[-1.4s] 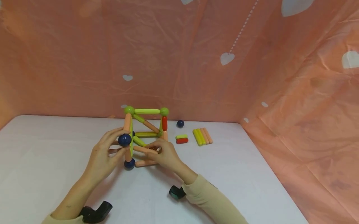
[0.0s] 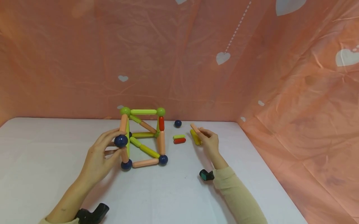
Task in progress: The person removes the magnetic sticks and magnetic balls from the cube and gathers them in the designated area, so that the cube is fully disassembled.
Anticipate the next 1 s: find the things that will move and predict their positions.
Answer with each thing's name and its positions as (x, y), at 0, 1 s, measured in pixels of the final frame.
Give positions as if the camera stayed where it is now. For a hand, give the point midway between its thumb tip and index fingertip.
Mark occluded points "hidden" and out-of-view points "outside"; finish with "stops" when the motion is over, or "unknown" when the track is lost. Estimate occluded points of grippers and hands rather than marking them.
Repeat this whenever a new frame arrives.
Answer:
long peach magnetic stick: (196, 131) (208, 134)
right hand: (196, 131) (207, 135)

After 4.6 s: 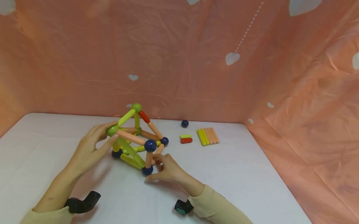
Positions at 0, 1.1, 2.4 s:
dark blue magnetic ball: (150, 146) (159, 140) (163, 140)
green magnetic ball: (113, 131) (113, 144) (113, 144)
left hand: (115, 130) (122, 143) (122, 144)
right hand: (146, 169) (153, 142) (154, 143)

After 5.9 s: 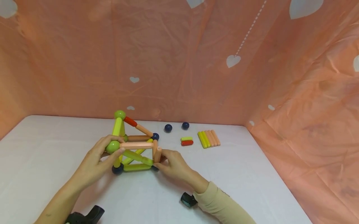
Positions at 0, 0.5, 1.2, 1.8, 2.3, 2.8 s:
long peach magnetic stick: (158, 156) (167, 148) (201, 136) (221, 136) stops
right hand: (153, 164) (161, 156) (201, 140) (220, 138) (217, 138) (186, 133)

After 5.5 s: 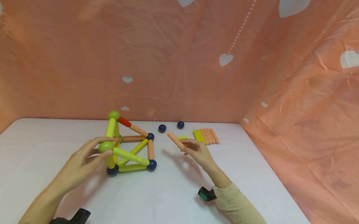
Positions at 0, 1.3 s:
long peach magnetic stick: (177, 141) (218, 133)
right hand: (178, 145) (219, 136)

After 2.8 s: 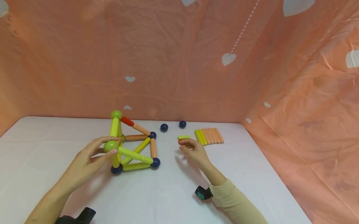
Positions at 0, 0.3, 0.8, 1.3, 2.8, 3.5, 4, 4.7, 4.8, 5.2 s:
magnetic stick-and-ball cube structure: (132, 146) (133, 146) (133, 146) (133, 149) (138, 158) (138, 157) stops
green magnetic ball: (112, 147) (113, 148) (113, 149) (125, 155) (161, 154) (161, 153) (161, 147) stops
left hand: (116, 146) (117, 146) (117, 146) (126, 155) (120, 151) stops
right hand: (178, 146) (161, 153) (152, 161) (156, 156) (158, 142) (155, 149) (150, 149) stops

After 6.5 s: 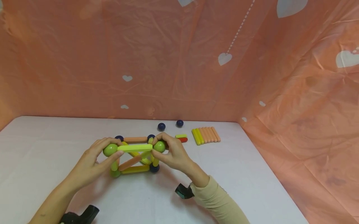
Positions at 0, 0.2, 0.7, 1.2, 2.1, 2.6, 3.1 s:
green magnetic ball: (159, 147) (160, 147) (159, 147) (159, 147) (163, 146) (169, 140) (171, 132)
right hand: (151, 148) (150, 148) (150, 148) (150, 149) (153, 148) (162, 141) (168, 132)

